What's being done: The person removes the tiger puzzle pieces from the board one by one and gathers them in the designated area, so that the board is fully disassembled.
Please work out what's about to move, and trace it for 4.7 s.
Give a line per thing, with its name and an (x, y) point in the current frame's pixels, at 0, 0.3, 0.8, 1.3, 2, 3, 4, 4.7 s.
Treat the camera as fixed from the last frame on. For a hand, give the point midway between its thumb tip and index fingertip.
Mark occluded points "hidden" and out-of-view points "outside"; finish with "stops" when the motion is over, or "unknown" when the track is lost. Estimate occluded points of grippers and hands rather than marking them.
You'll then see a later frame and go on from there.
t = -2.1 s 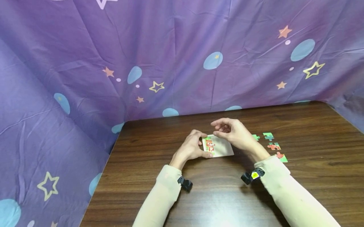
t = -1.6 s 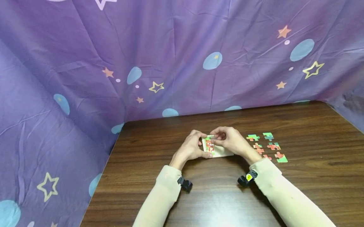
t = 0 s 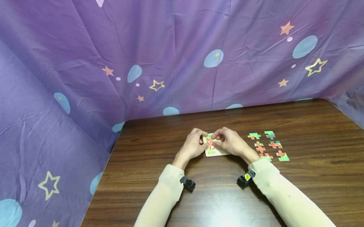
green and orange corner puzzle piece: (209, 137) (209, 136) (208, 137) (209, 136) (209, 136) (217, 128) (242, 125) (238, 135)
right hand: (217, 141) (217, 141) (217, 141) (217, 139) (217, 138) (225, 131) (249, 127) (245, 136)

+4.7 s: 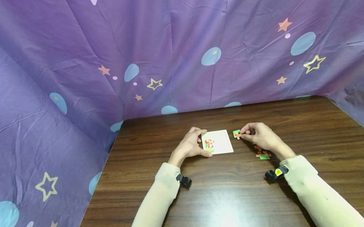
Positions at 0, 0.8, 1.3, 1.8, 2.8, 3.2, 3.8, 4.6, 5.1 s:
right hand: (243, 135) (245, 135) (245, 133) (244, 124) (217, 134) (215, 138) (215, 141) stops

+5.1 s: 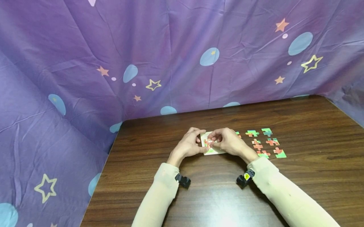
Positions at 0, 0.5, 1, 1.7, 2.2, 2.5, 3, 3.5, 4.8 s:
orange and white edge puzzle piece: (208, 141) (208, 141) (209, 141) (209, 140) (214, 132) (226, 125) (242, 124) (243, 138) (241, 146)
right hand: (214, 142) (214, 142) (215, 142) (216, 141) (220, 132) (231, 126) (248, 125) (247, 138) (245, 145)

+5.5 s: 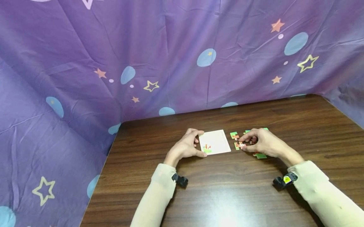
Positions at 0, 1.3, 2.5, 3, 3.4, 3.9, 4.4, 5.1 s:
right hand: (243, 145) (243, 143) (217, 136) (215, 142) (214, 144) (212, 147) stops

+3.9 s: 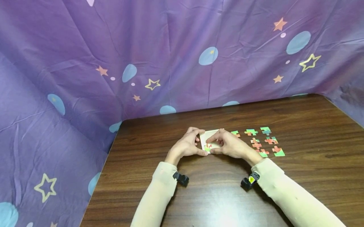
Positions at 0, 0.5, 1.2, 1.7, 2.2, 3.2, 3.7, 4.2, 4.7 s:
green, white and orange corner puzzle piece: (208, 148) (208, 147) (208, 147) (208, 147) (209, 145) (231, 124) (243, 124) (248, 137) (246, 152)
right hand: (213, 146) (213, 147) (213, 147) (213, 146) (214, 145) (235, 124) (248, 125) (251, 137) (250, 151)

